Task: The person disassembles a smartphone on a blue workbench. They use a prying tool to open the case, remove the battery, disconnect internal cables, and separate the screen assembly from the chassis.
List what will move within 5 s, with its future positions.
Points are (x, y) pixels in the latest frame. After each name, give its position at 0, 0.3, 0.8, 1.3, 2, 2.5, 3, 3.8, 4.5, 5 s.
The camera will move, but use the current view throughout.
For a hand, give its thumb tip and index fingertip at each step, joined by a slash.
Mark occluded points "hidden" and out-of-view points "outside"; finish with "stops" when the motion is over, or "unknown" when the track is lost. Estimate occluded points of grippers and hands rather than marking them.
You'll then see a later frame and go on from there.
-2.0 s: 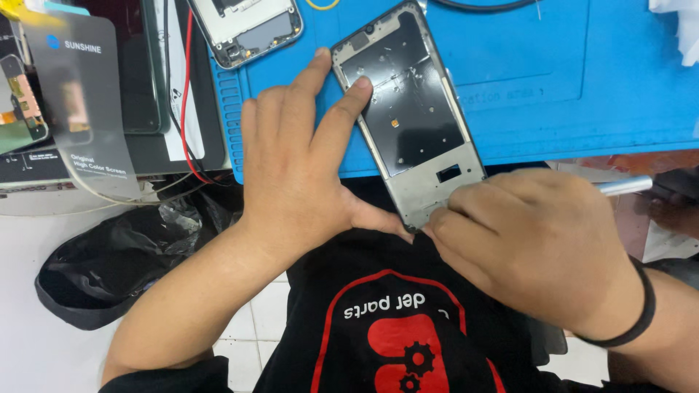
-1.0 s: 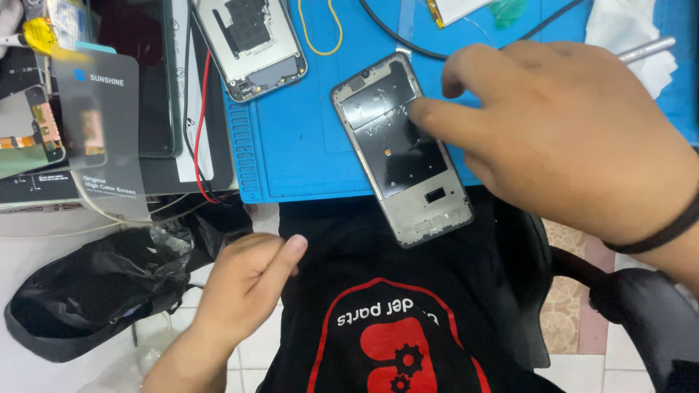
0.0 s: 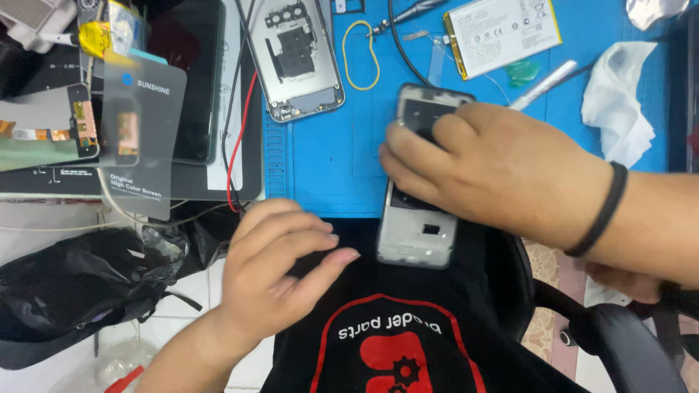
grey and black phone chassis frame: (425, 176) (452, 168) (438, 152) (434, 147) (438, 138) (442, 141) (447, 147) stops
silver metal craft knife: (530, 97) (614, 113) (458, 156) (496, 187) (486, 194) (493, 200) (499, 216) (508, 172) (437, 168) (417, 257)
left hand: (348, 255)/(327, 242) (366, 228)/(331, 148) (380, 214)/(329, 85) (387, 212)/(317, 77) (378, 204)/(319, 74) (376, 204)/(325, 89) (376, 203)/(339, 109) (379, 211)/(348, 114) (367, 231)/(351, 218) (370, 287)/(358, 264)
right hand: (444, 171)/(396, 145) (478, 212)/(468, 121) (404, 146)/(412, 132) (389, 140)/(405, 150) (369, 148)/(387, 164) (374, 165)/(393, 178) (382, 188)/(400, 196) (394, 208)/(413, 206) (397, 180)/(415, 178) (383, 272)/(396, 268)

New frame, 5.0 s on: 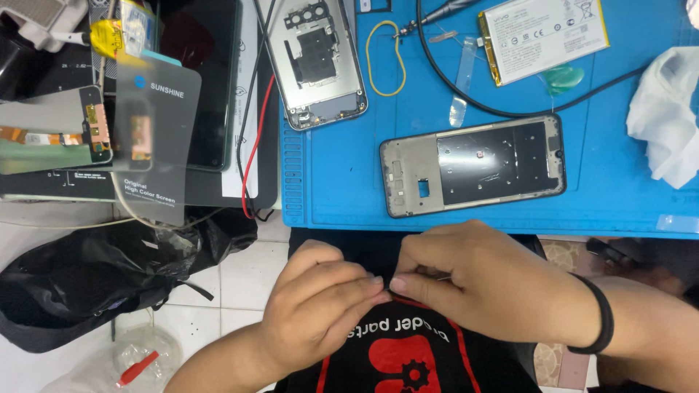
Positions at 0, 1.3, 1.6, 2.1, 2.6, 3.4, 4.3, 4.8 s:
silver metal craft knife: (437, 275) (522, 213) (525, 206) (529, 215) (521, 218) (529, 221) (540, 214) (582, 197)
left hand: (386, 302)/(376, 281) (392, 214)/(347, 92) (395, 223)/(352, 98) (393, 223)/(353, 105) (388, 218)/(357, 112) (387, 221)/(357, 116) (391, 224)/(361, 120) (398, 228)/(388, 209)
right hand: (400, 290)/(413, 284) (390, 167)/(407, 177) (388, 166)/(408, 178) (394, 182)/(412, 193) (394, 202)/(412, 208) (399, 201)/(418, 208) (401, 205)/(416, 209) (437, 187)/(461, 190)

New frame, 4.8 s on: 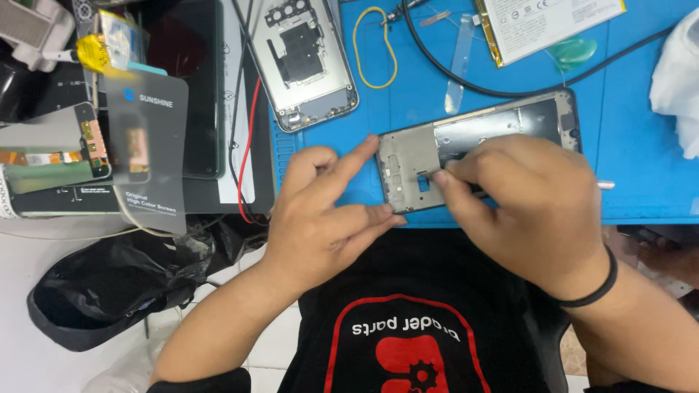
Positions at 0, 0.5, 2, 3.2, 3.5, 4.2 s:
grey and black phone chassis frame: (479, 151) (478, 157) (468, 168) (469, 183) stops
silver metal craft knife: (601, 184) (633, 92) (575, 143) (582, 166) (575, 180) (586, 204)
left hand: (402, 225)/(389, 207) (380, 253)/(331, 250) (425, 160)/(333, 78) (442, 203)/(359, 104) (434, 210)/(417, 137) (434, 251)/(417, 138)
right hand: (440, 181)/(466, 183) (470, 209)/(461, 114) (409, 140)/(441, 152) (421, 162)/(449, 168) (427, 162)/(450, 171) (427, 176)/(452, 191)

